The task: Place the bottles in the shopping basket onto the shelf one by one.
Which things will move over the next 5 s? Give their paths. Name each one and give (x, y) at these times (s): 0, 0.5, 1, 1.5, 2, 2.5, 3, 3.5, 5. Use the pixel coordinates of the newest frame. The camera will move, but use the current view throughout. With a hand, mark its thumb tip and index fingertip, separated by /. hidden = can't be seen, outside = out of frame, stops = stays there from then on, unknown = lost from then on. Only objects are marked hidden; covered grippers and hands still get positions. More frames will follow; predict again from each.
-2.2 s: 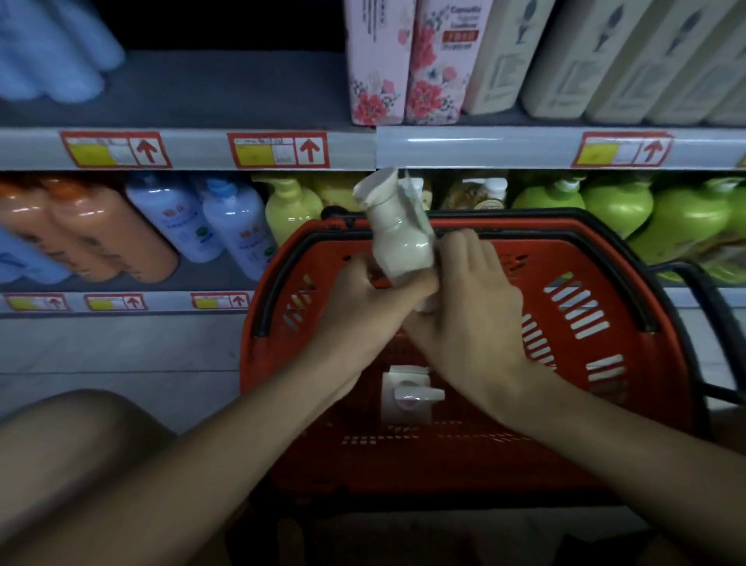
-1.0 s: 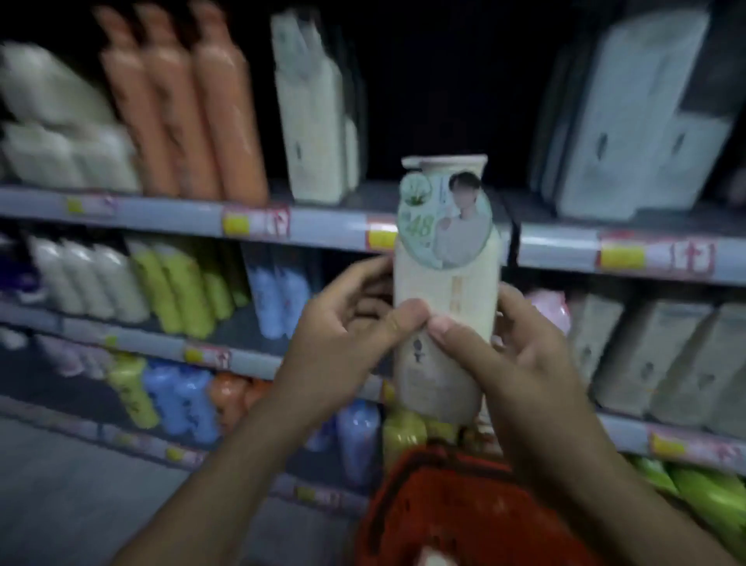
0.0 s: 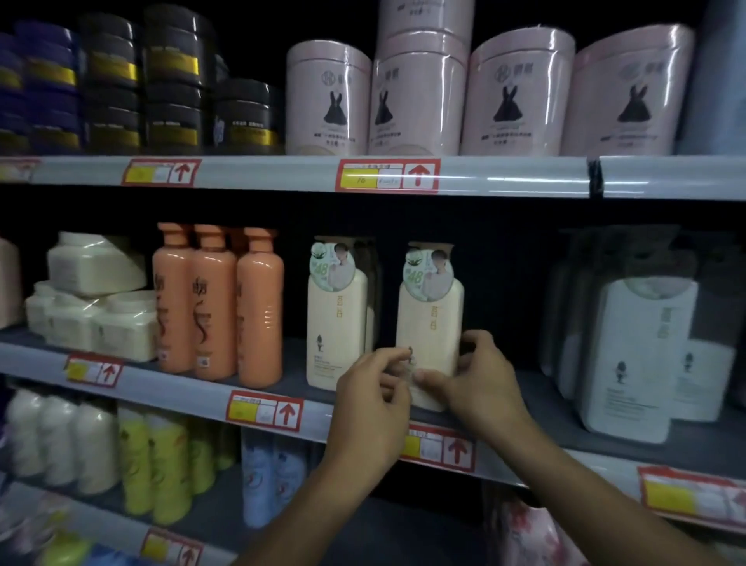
cream pump bottle with round tag: (428, 329) (418, 317) (417, 311) (411, 316) (411, 316) (411, 316) (411, 316) (411, 316) hidden
cream pump bottle with round tag: outside outside outside outside outside outside outside outside (417, 324)
left hand: (400, 378)/(409, 347) (406, 368)/(419, 338) (425, 365)/(415, 326) (448, 368)/(441, 337) outside outside outside outside (402, 368)/(390, 334)
right hand: (414, 372)/(451, 340) (417, 353)/(447, 346) (437, 360)/(440, 361) (467, 379)/(461, 372) outside outside outside outside (425, 369)/(448, 350)

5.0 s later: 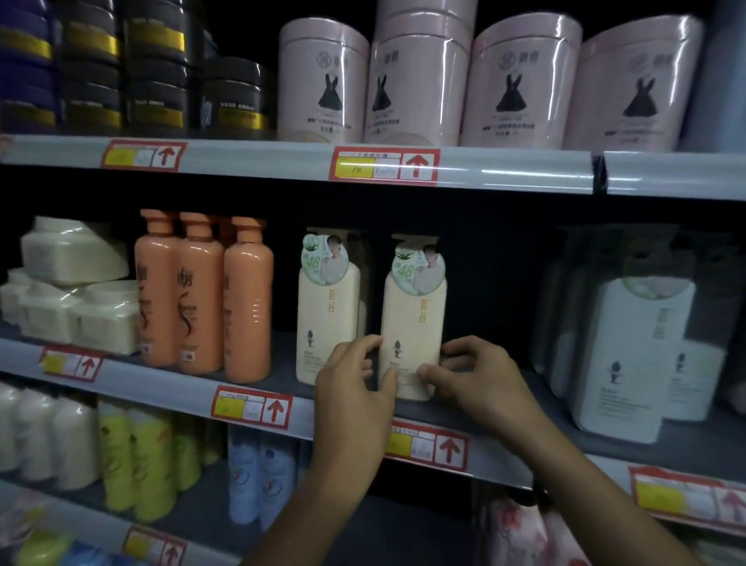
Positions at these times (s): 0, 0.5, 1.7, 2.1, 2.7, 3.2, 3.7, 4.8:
left hand: (395, 365)/(383, 331) (403, 351)/(395, 334) outside outside outside outside outside unknown
right hand: (418, 367)/(441, 348) (423, 361)/(434, 361) outside outside outside outside outside unknown

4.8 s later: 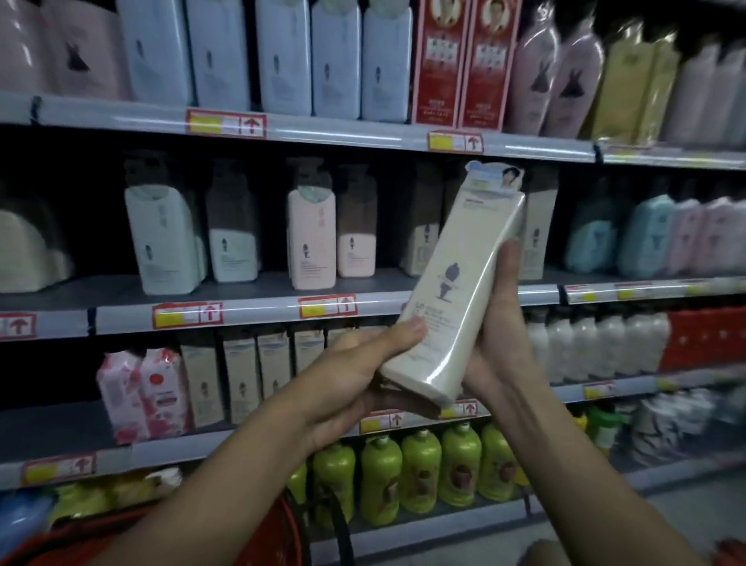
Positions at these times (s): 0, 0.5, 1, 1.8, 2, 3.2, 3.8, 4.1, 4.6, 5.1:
tall beige square pump bottle: (457, 286) (463, 323) (456, 320) (439, 209) (444, 211) (430, 218) (428, 214) (400, 213) (425, 217) (426, 224)
left hand: (434, 332)/(439, 347) (459, 391)/(426, 359) (449, 391)/(426, 341) (428, 266)/(426, 242) (427, 262)/(429, 241) (421, 240)/(413, 222) (420, 238)/(411, 223) (405, 238)/(402, 231) (418, 245)/(419, 232) (418, 261)/(419, 241)
right hand: (504, 242)/(429, 258) (447, 336)/(459, 327) (424, 334)/(446, 324) (411, 228)/(452, 212) (415, 228)/(458, 210) (414, 248)/(444, 232) (413, 246)/(448, 222) (405, 239)/(421, 210) (417, 248)/(443, 222) (417, 271)/(436, 253)

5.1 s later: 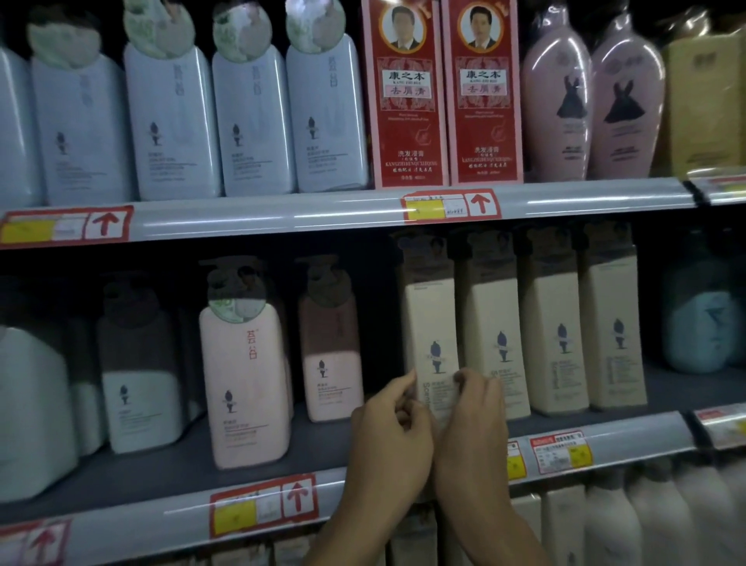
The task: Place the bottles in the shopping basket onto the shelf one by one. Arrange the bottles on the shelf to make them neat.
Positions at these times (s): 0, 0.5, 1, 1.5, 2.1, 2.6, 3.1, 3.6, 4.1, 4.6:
left hand: (420, 400)/(419, 363) (425, 403)/(418, 371) (184, 486)/(206, 435) unknown
right hand: (424, 412)/(453, 377) (428, 425)/(453, 379) (293, 517)/(326, 456) outside outside unknown

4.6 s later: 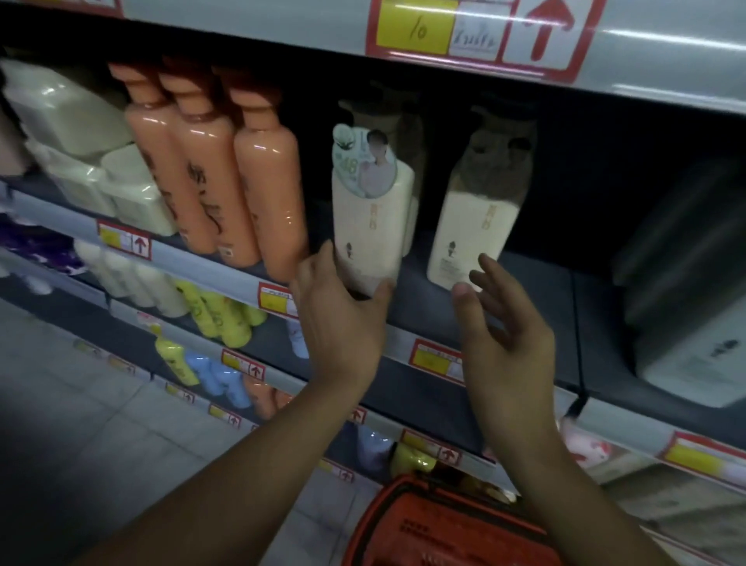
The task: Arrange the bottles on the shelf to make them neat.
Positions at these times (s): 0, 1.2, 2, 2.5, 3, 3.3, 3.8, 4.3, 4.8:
cream pump bottle with round tag: (369, 216) hidden (452, 233) (452, 233) (452, 233) (452, 233) hidden hidden hidden
pale green pump bottle: (699, 327) (699, 327) (699, 327) (728, 291) outside outside outside stops

